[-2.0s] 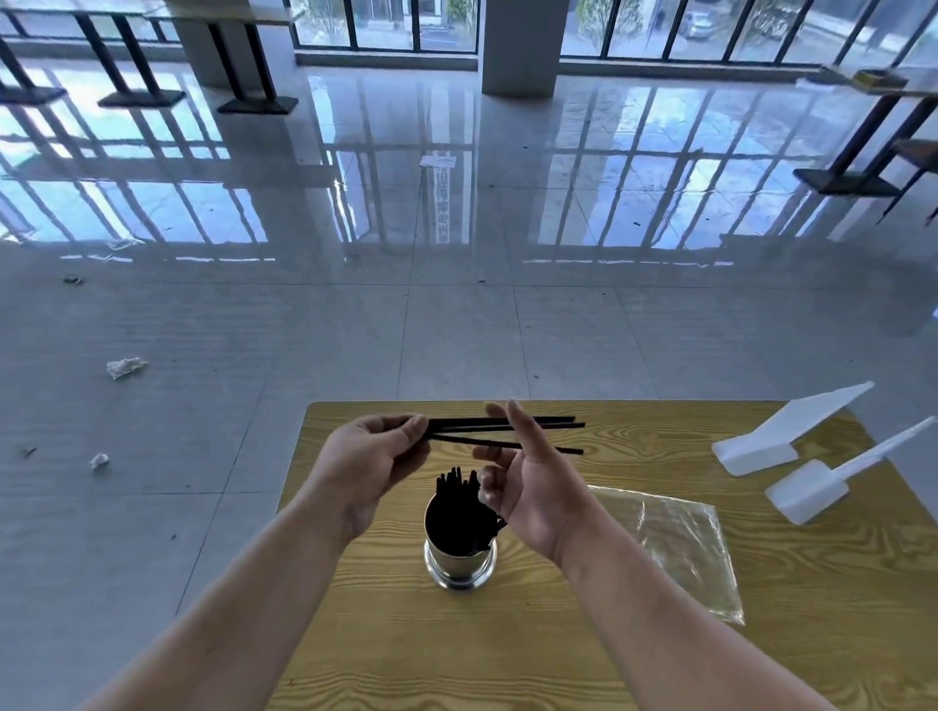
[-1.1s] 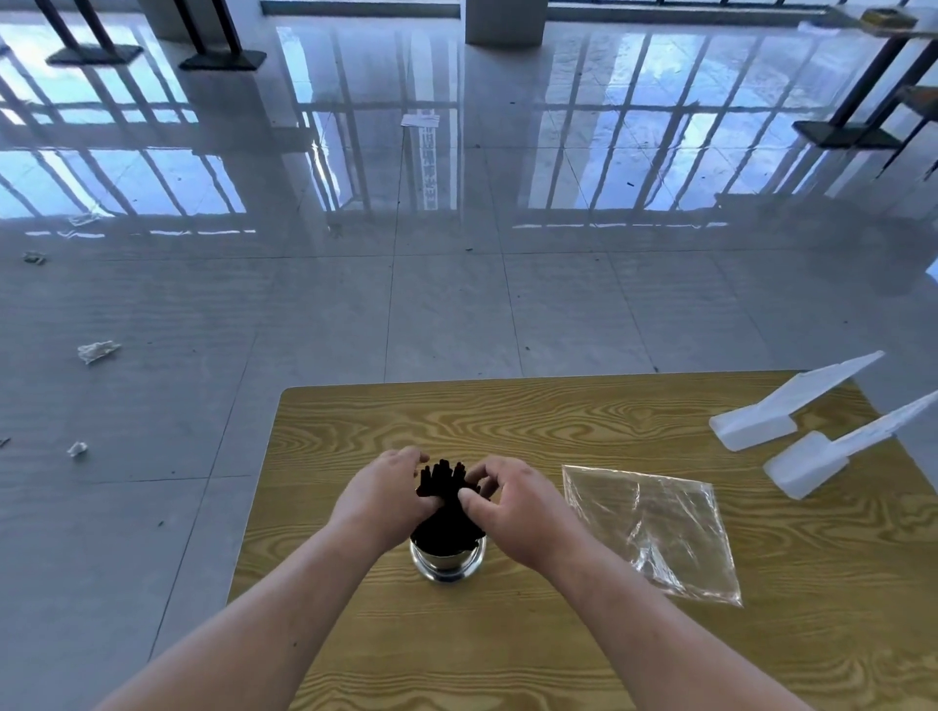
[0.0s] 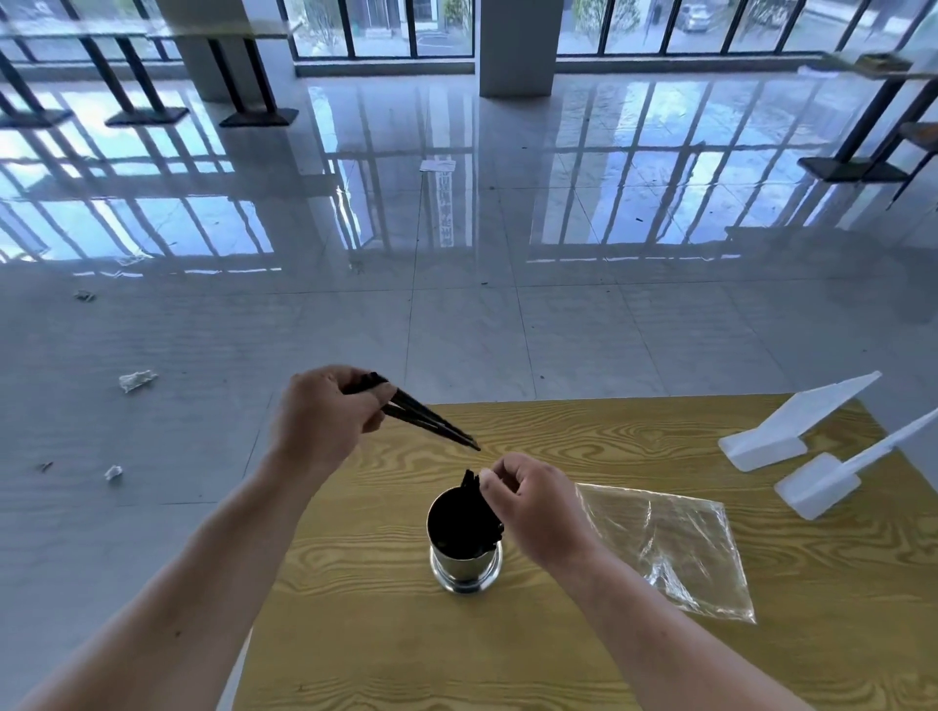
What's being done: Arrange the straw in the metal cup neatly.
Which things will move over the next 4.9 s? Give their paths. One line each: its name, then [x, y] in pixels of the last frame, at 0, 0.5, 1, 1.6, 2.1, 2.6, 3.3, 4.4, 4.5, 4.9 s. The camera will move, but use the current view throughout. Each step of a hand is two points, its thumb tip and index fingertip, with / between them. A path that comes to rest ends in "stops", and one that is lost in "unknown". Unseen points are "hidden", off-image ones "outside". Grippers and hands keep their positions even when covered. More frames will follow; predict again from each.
bunch of black straws: [415, 412] [476, 443] [474, 493] hidden hidden hidden hidden hidden hidden hidden
bunch of black straws: hidden hidden hidden hidden [453, 460] [440, 428] hidden hidden hidden hidden
bunch of black straws: hidden hidden hidden hidden hidden hidden hidden [460, 466] [457, 460] [441, 452]
left hand: [390, 386]/[385, 390] [421, 456]/[424, 458] [460, 537]/[449, 534] [489, 522]/[482, 524] [461, 455]/[461, 450] [379, 417]/[377, 417] [433, 485]/[422, 472] [468, 470]/[463, 468] [467, 460]/[464, 460] [440, 424]/[435, 420]
right hand: [483, 473]/[492, 499] [493, 415]/[474, 436] [463, 493]/[475, 503] [512, 526]/[508, 534] [518, 489]/[508, 501] [496, 498]/[487, 485] [451, 501]/[464, 497] [505, 489]/[506, 495] [503, 487]/[502, 492] [489, 484]/[487, 501]

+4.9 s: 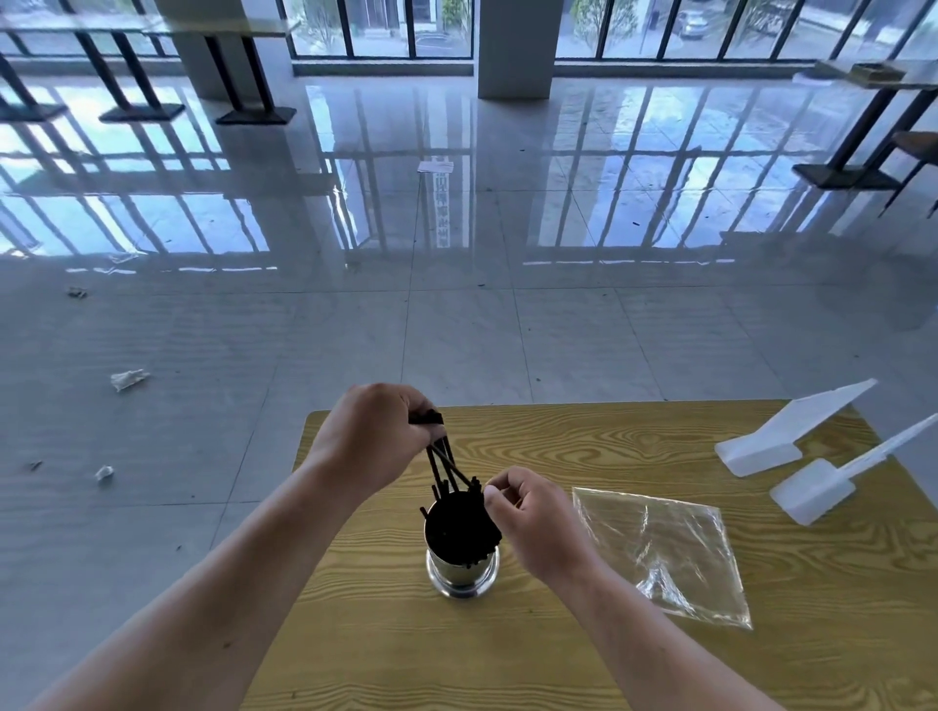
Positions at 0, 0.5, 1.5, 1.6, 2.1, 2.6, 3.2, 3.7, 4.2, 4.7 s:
bunch of black straws: [441, 457] [409, 400] hidden hidden hidden hidden hidden hidden hidden hidden
bunch of black straws: hidden hidden hidden hidden hidden [472, 532] [446, 431] [493, 433] hidden hidden
left hand: [440, 429]/[435, 425] [390, 372]/[384, 366] [445, 517]/[444, 517] [474, 541]/[466, 528] [482, 538]/[485, 535] [473, 528]/[478, 528] [424, 398]/[422, 394] [434, 449]/[439, 451] [435, 473]/[434, 481] [505, 535]/[491, 515]
right hand: [488, 490]/[486, 508] [491, 466]/[503, 496] [467, 499]/[468, 494] [492, 479]/[492, 473] [510, 515]/[510, 524] [507, 508]/[503, 517] [511, 504]/[505, 523] [505, 413]/[482, 421] [462, 511]/[471, 508] [506, 527]/[497, 551]

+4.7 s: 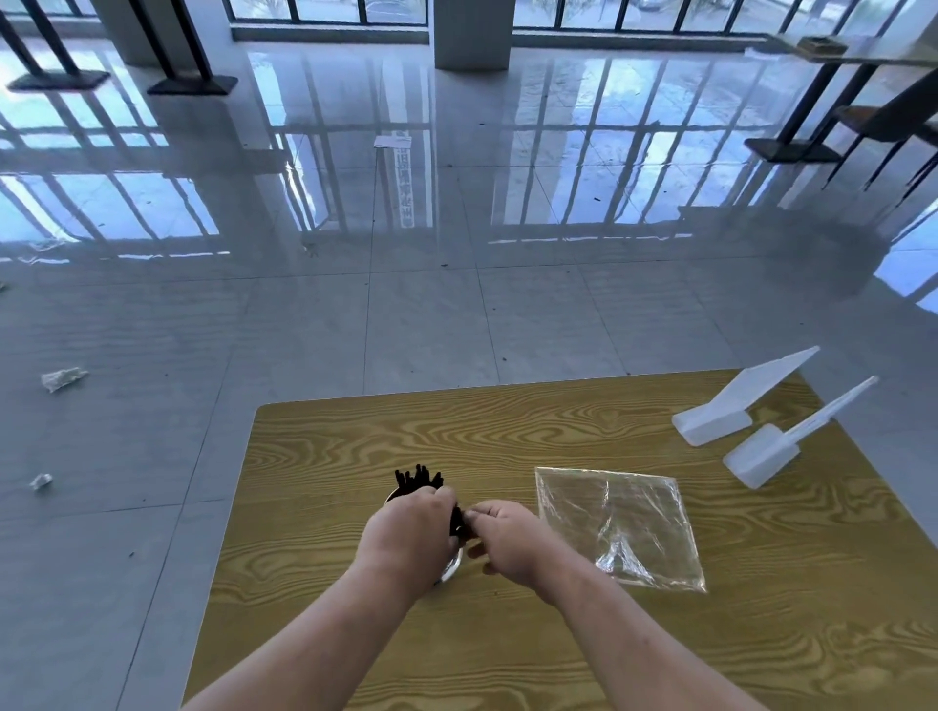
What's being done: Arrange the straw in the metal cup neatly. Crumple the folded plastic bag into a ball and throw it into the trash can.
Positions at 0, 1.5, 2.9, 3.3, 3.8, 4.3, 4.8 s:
clear plastic bag: [620, 526] [620, 526] [620, 526] [620, 526] [613, 523] [610, 533] [621, 546]
left hand: [463, 525]/[449, 505] [364, 444]/[368, 442] [548, 505]/[537, 456] [593, 528]/[586, 473] [599, 557]/[581, 487] [596, 541]/[584, 533] [619, 555]/[613, 562]
right hand: [464, 517]/[456, 541] [439, 461]/[433, 450] [557, 497]/[570, 469] [620, 501]/[634, 470] [632, 529]/[653, 486] [635, 544]/[647, 508] [633, 543]/[626, 534]

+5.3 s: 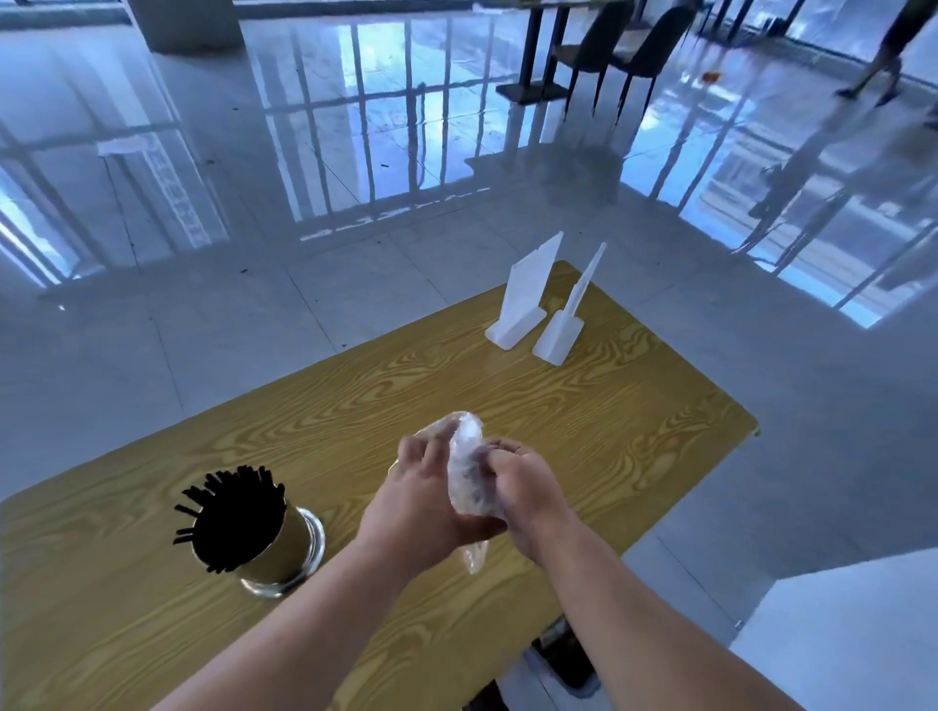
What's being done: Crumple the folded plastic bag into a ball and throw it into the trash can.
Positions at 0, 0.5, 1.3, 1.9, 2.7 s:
clear plastic bag: [466, 475] [535, 491] [660, 494] [703, 525] [615, 602]
left hand: [512, 519]/[463, 416] [549, 533]/[545, 487] [663, 523]/[649, 495] [641, 526]/[621, 478] [648, 511]/[637, 463]
right hand: [475, 461]/[463, 457] [537, 475]/[510, 465] [675, 506]/[682, 483] [706, 541]/[709, 519] [635, 613]/[620, 598]

